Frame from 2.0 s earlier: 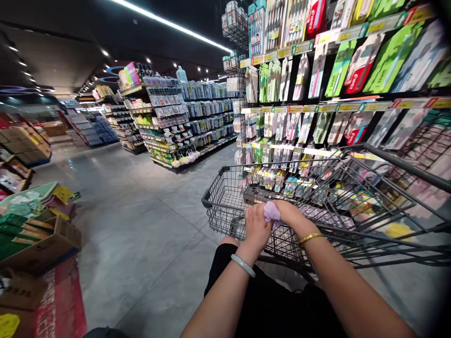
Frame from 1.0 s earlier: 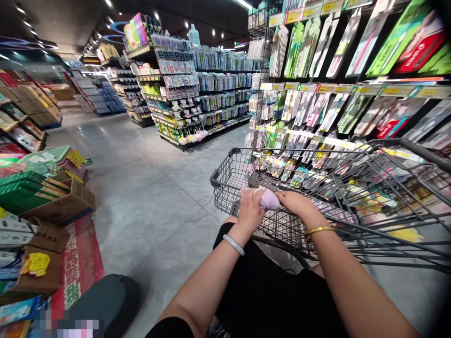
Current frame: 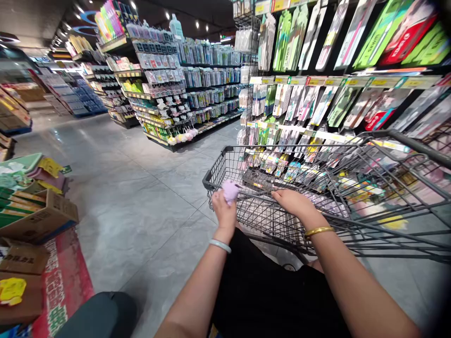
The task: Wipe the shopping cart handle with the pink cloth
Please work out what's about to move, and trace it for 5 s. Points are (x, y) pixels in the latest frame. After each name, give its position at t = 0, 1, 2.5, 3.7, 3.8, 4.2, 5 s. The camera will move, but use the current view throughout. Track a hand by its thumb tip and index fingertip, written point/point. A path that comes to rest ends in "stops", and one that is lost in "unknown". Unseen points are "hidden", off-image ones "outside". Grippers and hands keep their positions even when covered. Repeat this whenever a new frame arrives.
pink cloth: (230, 192) (227, 196) (241, 205) (271, 219) (273, 222) (268, 224) (280, 227)
gray wire shopping cart: (307, 192) (309, 193) (309, 195) (315, 196) (314, 196) (317, 194) (304, 196)
left hand: (233, 198)/(224, 190) (230, 198)/(219, 190) (243, 205)/(240, 200) (272, 225)/(274, 216) (271, 228)/(274, 221) (271, 220)/(269, 213) (305, 188)/(295, 191)
right hand: (272, 192)/(275, 200) (274, 191)/(277, 199) (270, 191)/(280, 199) (266, 197)/(277, 200) (266, 197)/(277, 200) (267, 203)/(268, 195) (276, 228)/(273, 227)

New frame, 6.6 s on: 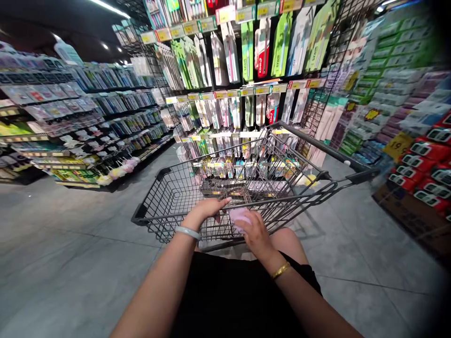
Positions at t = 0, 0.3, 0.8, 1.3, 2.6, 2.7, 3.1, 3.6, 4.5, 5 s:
pink cloth: (240, 218) (247, 222) (258, 221) (267, 218) (285, 211) (290, 211) (302, 205) (326, 198) (267, 227) (266, 224)
gray wire shopping cart: (235, 197) (236, 195) (237, 195) (230, 196) (228, 194) (228, 193) (227, 192) (225, 193) (229, 194) (231, 194)
left hand: (232, 198)/(224, 212) (232, 199)/(224, 212) (232, 201)/(224, 216) (232, 201)/(223, 217) (271, 202)/(254, 215) (271, 202)/(254, 216) (271, 202)/(255, 214) (270, 202)/(257, 211) (271, 202)/(255, 213) (269, 202)/(256, 209)
right hand: (249, 231)/(235, 225) (255, 235)/(242, 226) (261, 232)/(251, 224) (268, 230)/(260, 221) (287, 218)/(283, 211) (290, 219)/(286, 212) (300, 212)/(298, 206) (321, 206)/(323, 200) (269, 233)/(263, 226) (270, 231)/(263, 223)

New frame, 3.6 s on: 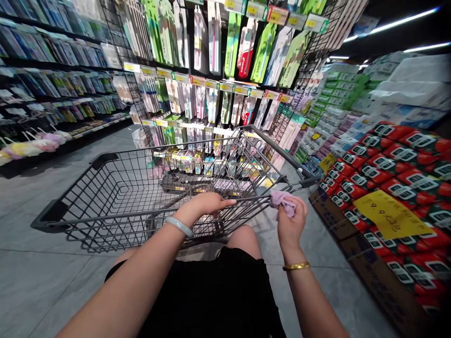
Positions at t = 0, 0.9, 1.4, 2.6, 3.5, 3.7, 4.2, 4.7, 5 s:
pink cloth: (285, 201) (231, 228) (231, 224) (259, 201) (242, 194) (253, 203) (228, 205) (238, 205) (242, 203)
gray wire shopping cart: (192, 191) (196, 192) (199, 192) (193, 197) (194, 200) stops
left hand: (238, 202)/(224, 212) (238, 202)/(222, 214) (237, 202)/(222, 209) (227, 197)/(221, 206) (242, 205)/(247, 185) (251, 210)/(251, 195) (223, 209)/(226, 201) (228, 211)/(234, 202) (238, 211)/(237, 198)
right hand: (280, 208)/(282, 202) (232, 233)/(227, 226) (234, 231)/(228, 224) (255, 213)/(252, 201) (259, 180)/(252, 188) (246, 173)/(242, 181) (239, 176)/(240, 184) (246, 186)/(251, 189) (244, 189)/(247, 191)

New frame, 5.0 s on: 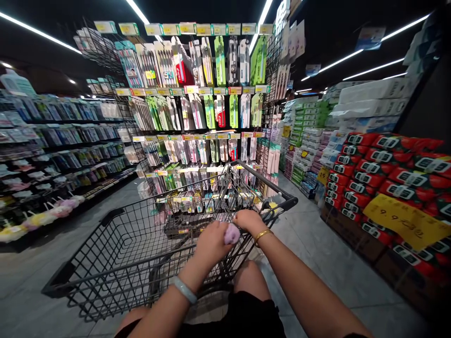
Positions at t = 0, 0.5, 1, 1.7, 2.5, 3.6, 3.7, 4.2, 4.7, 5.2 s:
pink cloth: (231, 235) (217, 232) (204, 236) (220, 240) (190, 239) (182, 254) (184, 250) (168, 247) (161, 255) (155, 261)
gray wire shopping cart: (190, 238) (192, 235) (189, 236) (189, 236) (193, 234) (192, 235) (196, 233) stops
left hand: (229, 243)/(226, 230) (219, 242)/(216, 232) (204, 241)/(203, 230) (218, 245)/(215, 232) (194, 246)/(191, 237) (180, 258)/(184, 241) (181, 258)/(183, 240) (166, 254)/(166, 242) (160, 262)/(163, 246) (154, 265)/(155, 250)

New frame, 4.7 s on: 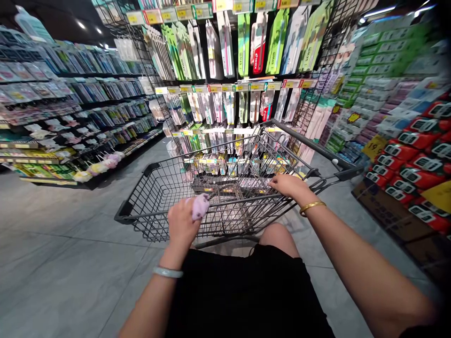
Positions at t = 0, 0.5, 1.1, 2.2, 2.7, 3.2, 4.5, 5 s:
pink cloth: (199, 207) (195, 211) (187, 208) (246, 198) (261, 196) (273, 204) (258, 206) (248, 205)
gray wire shopping cart: (231, 190) (230, 189) (228, 188) (223, 186) (232, 181) (255, 180) stops
left hand: (200, 212)/(200, 199) (194, 214)/(194, 202) (189, 212)/(187, 201) (250, 204)/(243, 199) (271, 199)/(262, 202) (278, 211)/(280, 208) (260, 213)/(261, 209) (249, 208)/(252, 206)
right hand: (268, 183)/(273, 185) (268, 183)/(273, 186) (268, 183)/(273, 186) (281, 186)/(288, 195) (299, 187)/(304, 198) (307, 185)/(309, 193) (303, 182)/(303, 189) (301, 183)/(302, 190)

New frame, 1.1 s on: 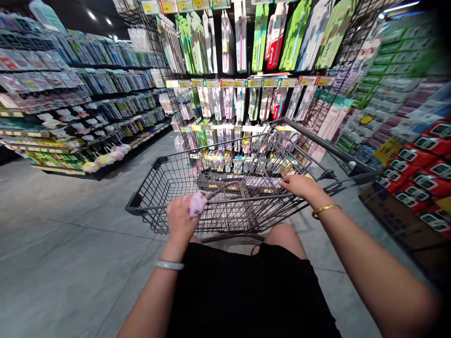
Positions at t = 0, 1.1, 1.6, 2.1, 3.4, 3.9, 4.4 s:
pink cloth: (197, 204) (258, 196) (273, 195) (285, 204) (269, 205) (259, 203) (255, 207)
gray wire shopping cart: (238, 186) (234, 183) (244, 178) (267, 179) (265, 179) stops
left hand: (199, 207)/(198, 197) (262, 202)/(254, 198) (285, 199)/(273, 201) (290, 212)/(291, 208) (270, 212)/(272, 209) (260, 206)/(262, 205) (258, 207)/(259, 206)
right hand: (280, 183)/(284, 186) (295, 186)/(300, 196) (313, 188)/(317, 199) (323, 187)/(323, 195) (319, 183)/(317, 190) (316, 184)/(315, 191) (314, 184)/(315, 192)

